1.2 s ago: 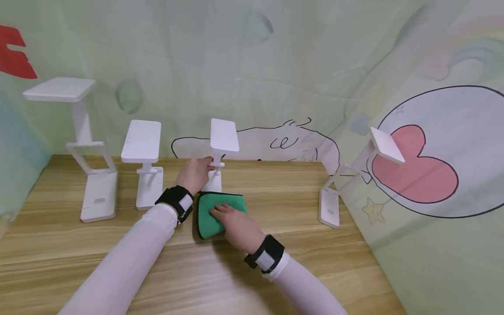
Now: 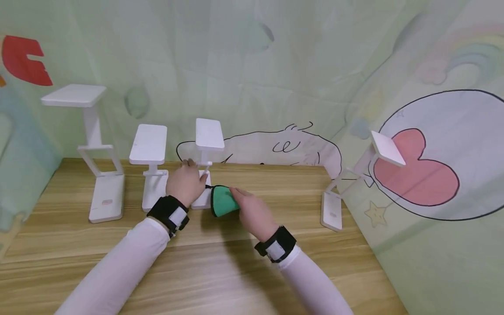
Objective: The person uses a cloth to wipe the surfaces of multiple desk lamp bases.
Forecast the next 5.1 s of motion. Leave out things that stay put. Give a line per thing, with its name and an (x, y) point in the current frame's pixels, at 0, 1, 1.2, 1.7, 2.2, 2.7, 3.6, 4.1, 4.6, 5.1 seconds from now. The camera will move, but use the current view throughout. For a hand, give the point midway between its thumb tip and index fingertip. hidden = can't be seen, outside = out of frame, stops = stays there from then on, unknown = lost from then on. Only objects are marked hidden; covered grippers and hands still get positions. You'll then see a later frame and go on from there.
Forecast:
green cloth with black trim: (224, 200) (246, 195) (246, 196) (248, 194) (248, 192) (246, 191) (247, 189) (246, 189) (246, 190) (250, 200)
tall white folding desk lamp: (356, 171) (356, 171) (356, 171) (356, 172) (355, 172) (334, 170) (262, 157) (254, 152) stops
left hand: (207, 172) (241, 190) (238, 190) (243, 184) (242, 181) (240, 179) (241, 181) (241, 179) (241, 175) (252, 175)
right hand: (243, 196) (248, 187) (284, 185) (356, 192) (355, 188) (333, 183) (268, 170) (260, 166) (264, 164) (246, 182)

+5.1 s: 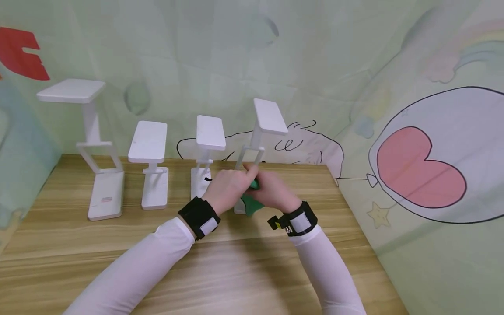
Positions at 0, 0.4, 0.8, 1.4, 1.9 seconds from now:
green cloth with black trim: (251, 199) (260, 186) (245, 187) (246, 200) (246, 191)
left hand: (253, 174) (255, 172) (246, 150) (255, 148) (254, 149)
right hand: (247, 181) (269, 182) (258, 192) (257, 208) (248, 199)

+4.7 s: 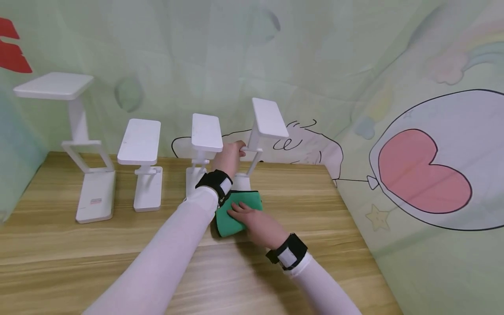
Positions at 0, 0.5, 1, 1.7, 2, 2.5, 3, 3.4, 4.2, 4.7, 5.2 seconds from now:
green cloth with black trim: (235, 211) (247, 194) (247, 216) (243, 192) (250, 200) (241, 212) (242, 191) (249, 200) (238, 192) (248, 202) (237, 213)
right hand: (245, 215) (254, 201) (257, 221) (249, 199) (259, 207) (250, 218) (246, 199) (258, 207) (244, 201) (258, 208) (248, 218)

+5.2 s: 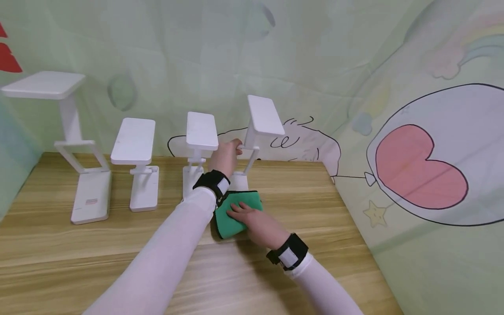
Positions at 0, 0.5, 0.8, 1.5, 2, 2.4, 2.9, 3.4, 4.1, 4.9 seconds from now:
green cloth with black trim: (235, 212) (241, 190) (246, 199) (235, 193) (245, 198) (233, 208) (245, 193) (237, 201) (248, 209) (243, 192)
right hand: (245, 216) (247, 198) (255, 204) (241, 202) (255, 205) (243, 213) (253, 200) (245, 207) (258, 213) (251, 198)

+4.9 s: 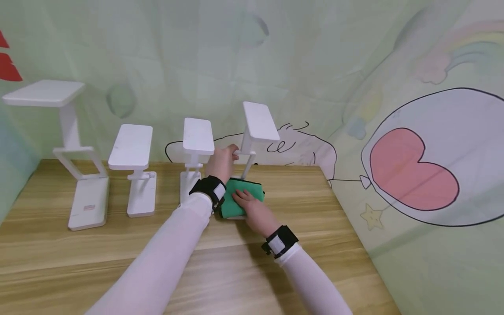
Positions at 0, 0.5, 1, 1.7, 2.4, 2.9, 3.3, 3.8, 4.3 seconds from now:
green cloth with black trim: (240, 196) (241, 214) (235, 196) (239, 216) (238, 194) (233, 219) (234, 196) (246, 214) (228, 217)
right hand: (248, 202) (249, 219) (238, 204) (250, 221) (243, 201) (243, 223) (235, 203) (256, 218) (245, 220)

